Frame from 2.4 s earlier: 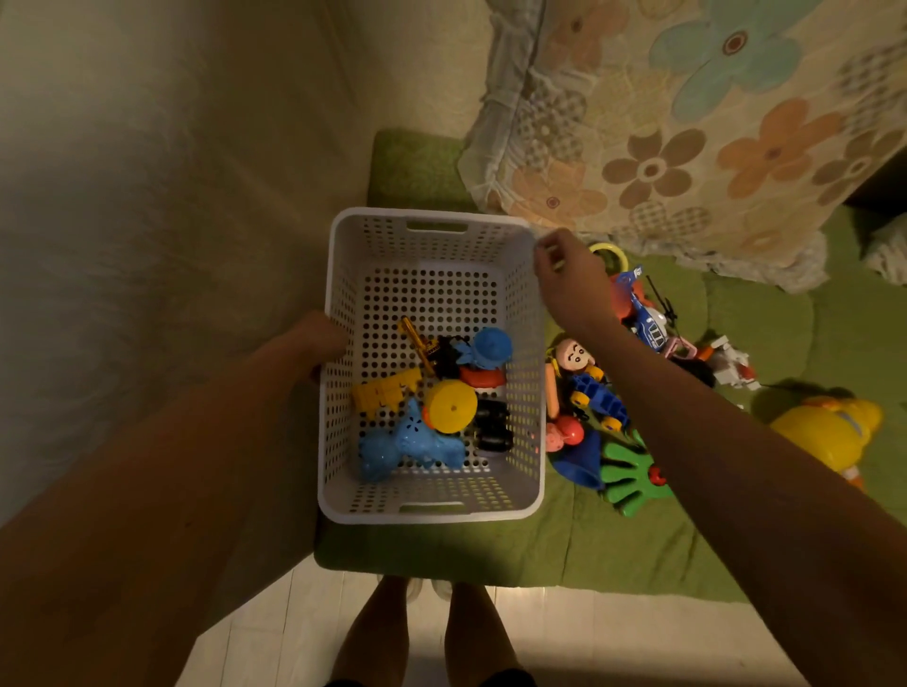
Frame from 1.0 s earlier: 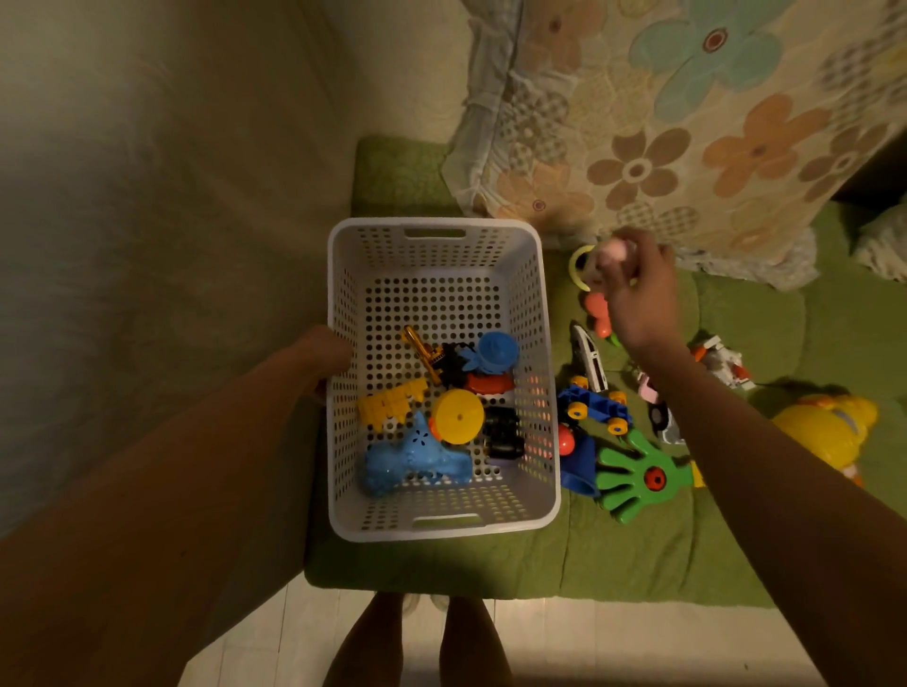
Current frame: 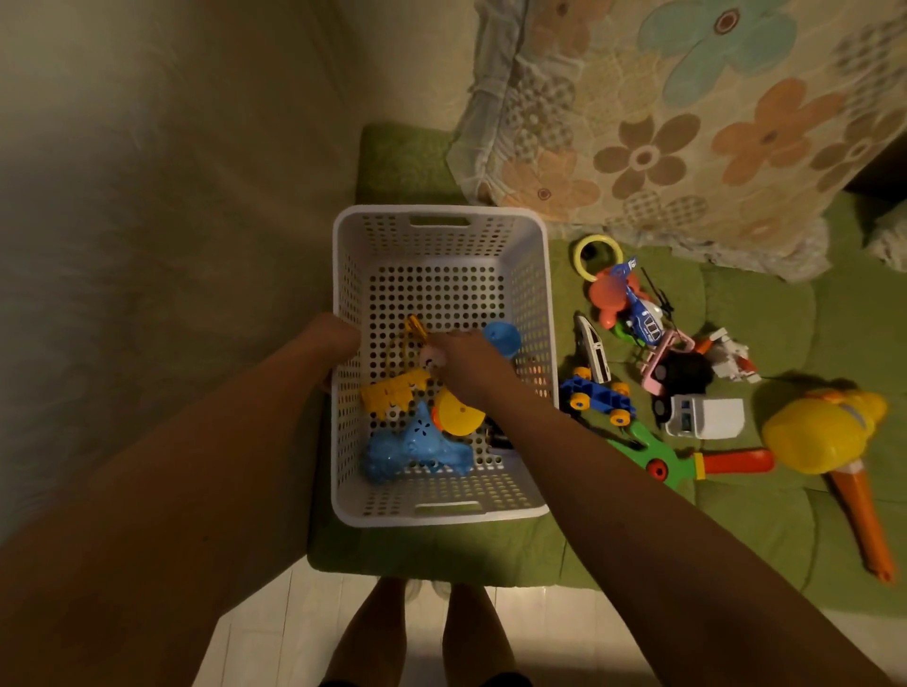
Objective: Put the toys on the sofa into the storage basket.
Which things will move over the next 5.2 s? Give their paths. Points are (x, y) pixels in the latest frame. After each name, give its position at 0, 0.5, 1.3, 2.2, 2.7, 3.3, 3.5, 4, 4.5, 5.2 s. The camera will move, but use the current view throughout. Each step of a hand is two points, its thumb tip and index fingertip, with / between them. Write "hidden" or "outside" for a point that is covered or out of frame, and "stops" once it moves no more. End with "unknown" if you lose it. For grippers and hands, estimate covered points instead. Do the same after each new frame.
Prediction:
white plastic storage basket: (444, 364) (441, 365) (444, 365) (445, 363) (445, 363) (442, 365) (441, 365) (441, 363) (442, 365) (500, 368)
pig figure in red dress: (565, 432) (565, 432) (565, 432) (565, 432) (565, 432) (565, 432) (565, 432) (568, 413) (571, 395) (476, 329)
left hand: (351, 338)/(348, 341) (347, 339)/(347, 345) (350, 339)/(353, 346) (352, 337)/(352, 343) (351, 338)/(350, 345) (346, 344)/(347, 353) (345, 344)/(347, 351) (345, 341)/(346, 350) (348, 342)/(349, 345) (411, 330)/(395, 326)
right hand: (436, 365)/(427, 348) (601, 288)/(590, 275) (532, 370)/(540, 372) (593, 297)/(593, 285) (389, 371)/(397, 355) (438, 310)/(446, 316) (569, 272)/(568, 284) (549, 432)/(543, 402) (556, 402)/(567, 397) (450, 351)/(466, 316)

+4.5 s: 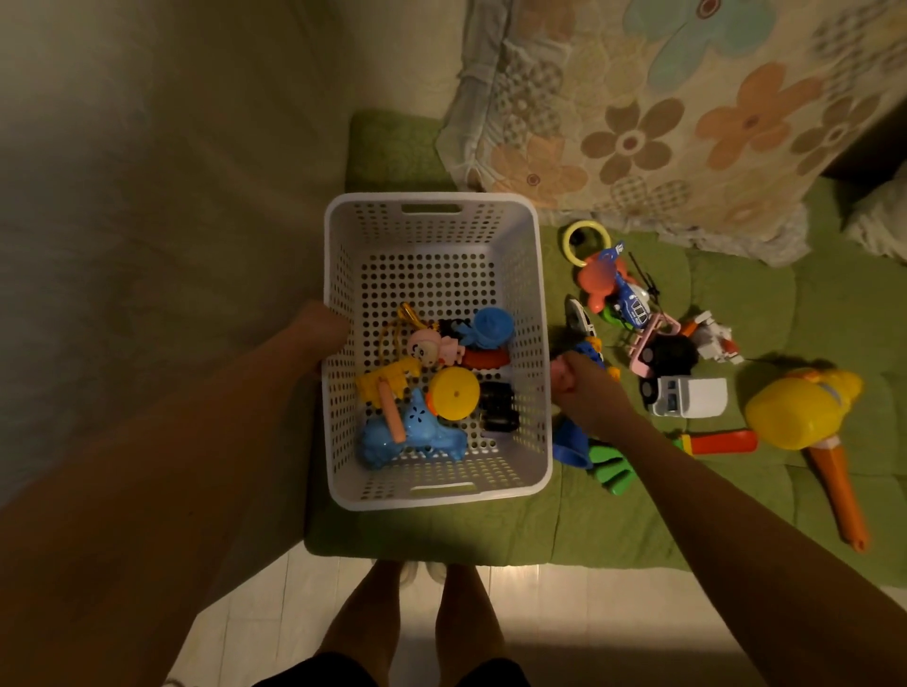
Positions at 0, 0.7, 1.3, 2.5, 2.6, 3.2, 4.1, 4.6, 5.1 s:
white plastic storage basket: (435, 348) (491, 351) (485, 354) (473, 361) stops
pig figure in red dress: (561, 375) (468, 309) (408, 353) (417, 362) stops
blue toy car with yellow wheels: (595, 356) (595, 356) (595, 356) hidden hidden (571, 271) (482, 302) (505, 299) (505, 299)
blue and white toy helicopter: (632, 297) (632, 297) (632, 297) (632, 297) (632, 297) (632, 297) (632, 297) (632, 297) (621, 270)
left hand: (341, 327)/(342, 330) (403, 314)/(387, 311) (396, 321)/(381, 322) (395, 339)/(372, 334) stops
right hand: (547, 384)/(557, 378) (443, 333)/(458, 299) (406, 370)/(411, 330) (576, 391)/(585, 347) (571, 374)/(595, 345) (538, 290)/(558, 239) (494, 280)/(485, 254) (606, 292)/(635, 248) (607, 295)/(639, 267)

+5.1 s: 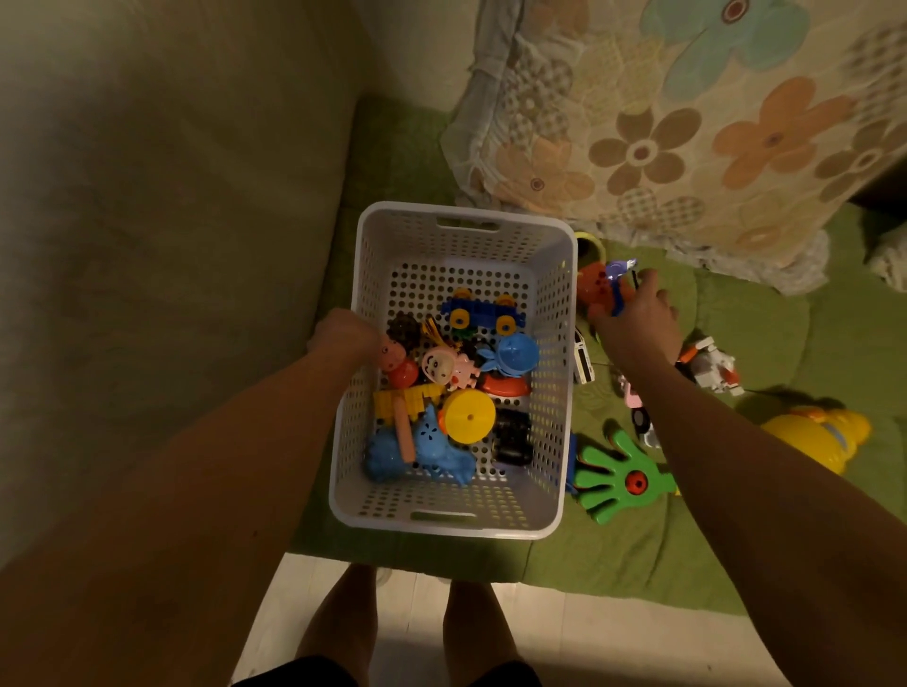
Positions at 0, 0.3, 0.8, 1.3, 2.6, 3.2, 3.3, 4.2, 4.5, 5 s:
blue and white toy helicopter: (619, 288) (645, 243) (517, 175) (413, 309) (398, 307) stops
coral rattle with yellow ring: (591, 275) (591, 275) (591, 275) (591, 275) (595, 273) (619, 218) (618, 182) (455, 281) (471, 285) (471, 285)
right hand: (603, 312)/(640, 285) (624, 260)/(663, 232) (505, 163)/(539, 144) (404, 287)/(443, 264) (567, 323)/(571, 287) (599, 233)/(612, 211) (594, 193)/(607, 167) (450, 278)/(458, 241) (565, 162)/(568, 167) (568, 259)/(565, 249)

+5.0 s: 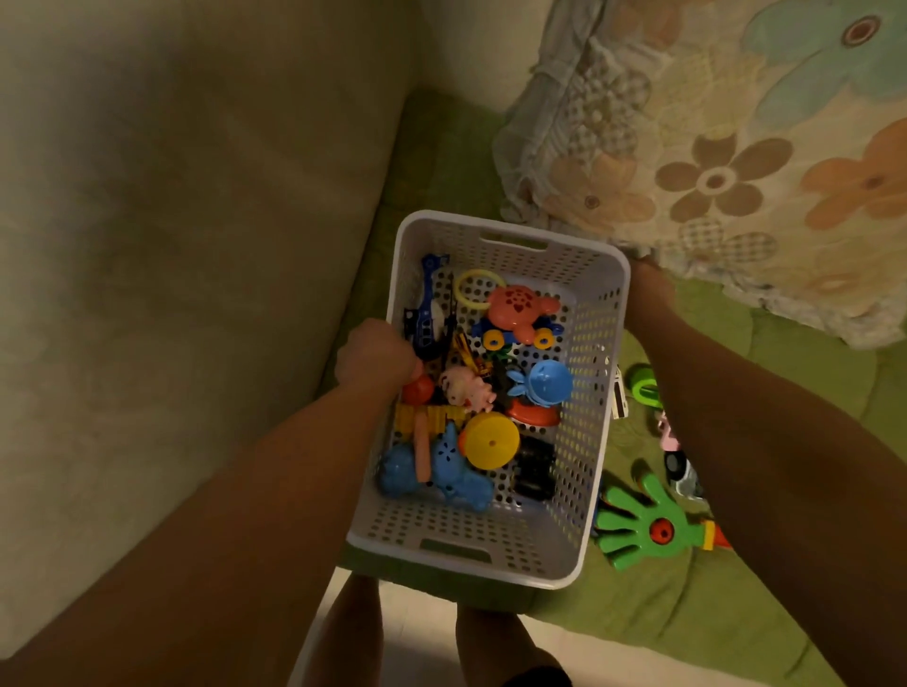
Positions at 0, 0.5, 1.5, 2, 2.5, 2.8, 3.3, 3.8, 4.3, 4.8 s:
small black toy piece: (631, 281) (629, 285) hidden hidden (634, 307) hidden hidden hidden (549, 544) (549, 544)
white toy bullet train: (619, 394) (619, 394) (621, 372) (622, 360) (603, 292) (502, 375) (504, 389) (520, 403) stops
right hand: (614, 283)/(611, 272) (627, 290)/(631, 257) (622, 382)/(620, 382) (617, 376)/(624, 383) (590, 303)/(616, 236) (508, 395)/(508, 349) (505, 403)/(520, 384) (493, 509)/(492, 499) (527, 414)/(529, 417) (594, 479)/(609, 503)

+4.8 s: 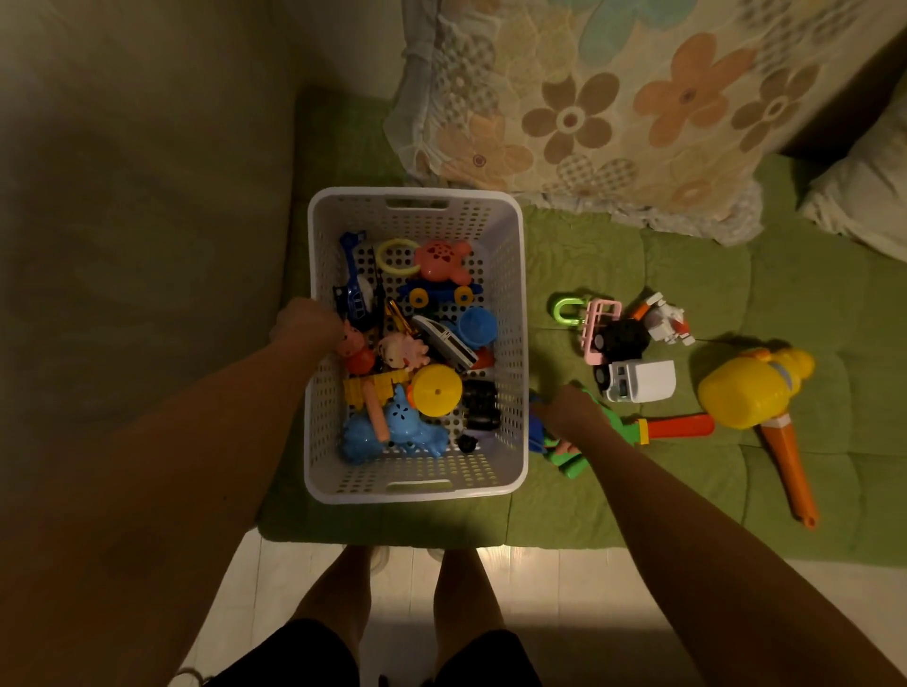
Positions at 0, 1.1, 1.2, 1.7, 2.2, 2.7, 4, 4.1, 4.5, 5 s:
white plastic storage basket: (417, 343) (419, 342) (420, 343) (444, 340) (458, 339) stops
dark blue toy cup: (537, 431) (394, 325) (370, 362) (424, 389) stops
left hand: (334, 322)/(318, 327) (331, 322)/(331, 332) (329, 318)/(327, 324) (347, 319)/(348, 320) (367, 311)/(368, 316) (381, 319)/(356, 318) (374, 321)/(361, 323) stops
right hand: (531, 402)/(549, 420) (389, 337)/(406, 294) (366, 377)/(382, 341) (386, 337)/(416, 332) (596, 300)/(610, 262) (575, 329)/(566, 292) (440, 259)/(452, 246) (495, 208)/(497, 213) (574, 297)/(620, 275) (572, 327)/(600, 298)

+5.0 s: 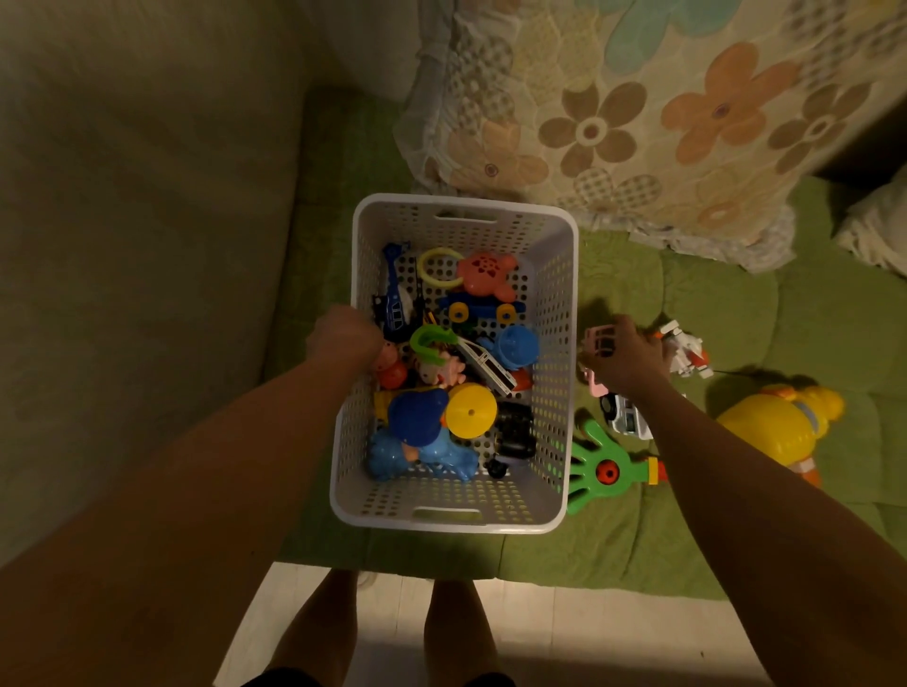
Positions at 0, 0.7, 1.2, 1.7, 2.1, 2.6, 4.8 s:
small pink toy basket: (598, 354) (633, 256) (476, 290) (500, 338) stops
white toy truck with black wheels: (624, 412) (624, 412) (624, 412) (624, 412) (624, 412) (590, 364) (478, 450)
right hand: (582, 351)/(613, 321) (636, 234)/(653, 218) (453, 310)/(473, 254) (562, 190)/(578, 179) (578, 328)/(632, 303) (557, 348)/(601, 320) (579, 445)/(616, 434)

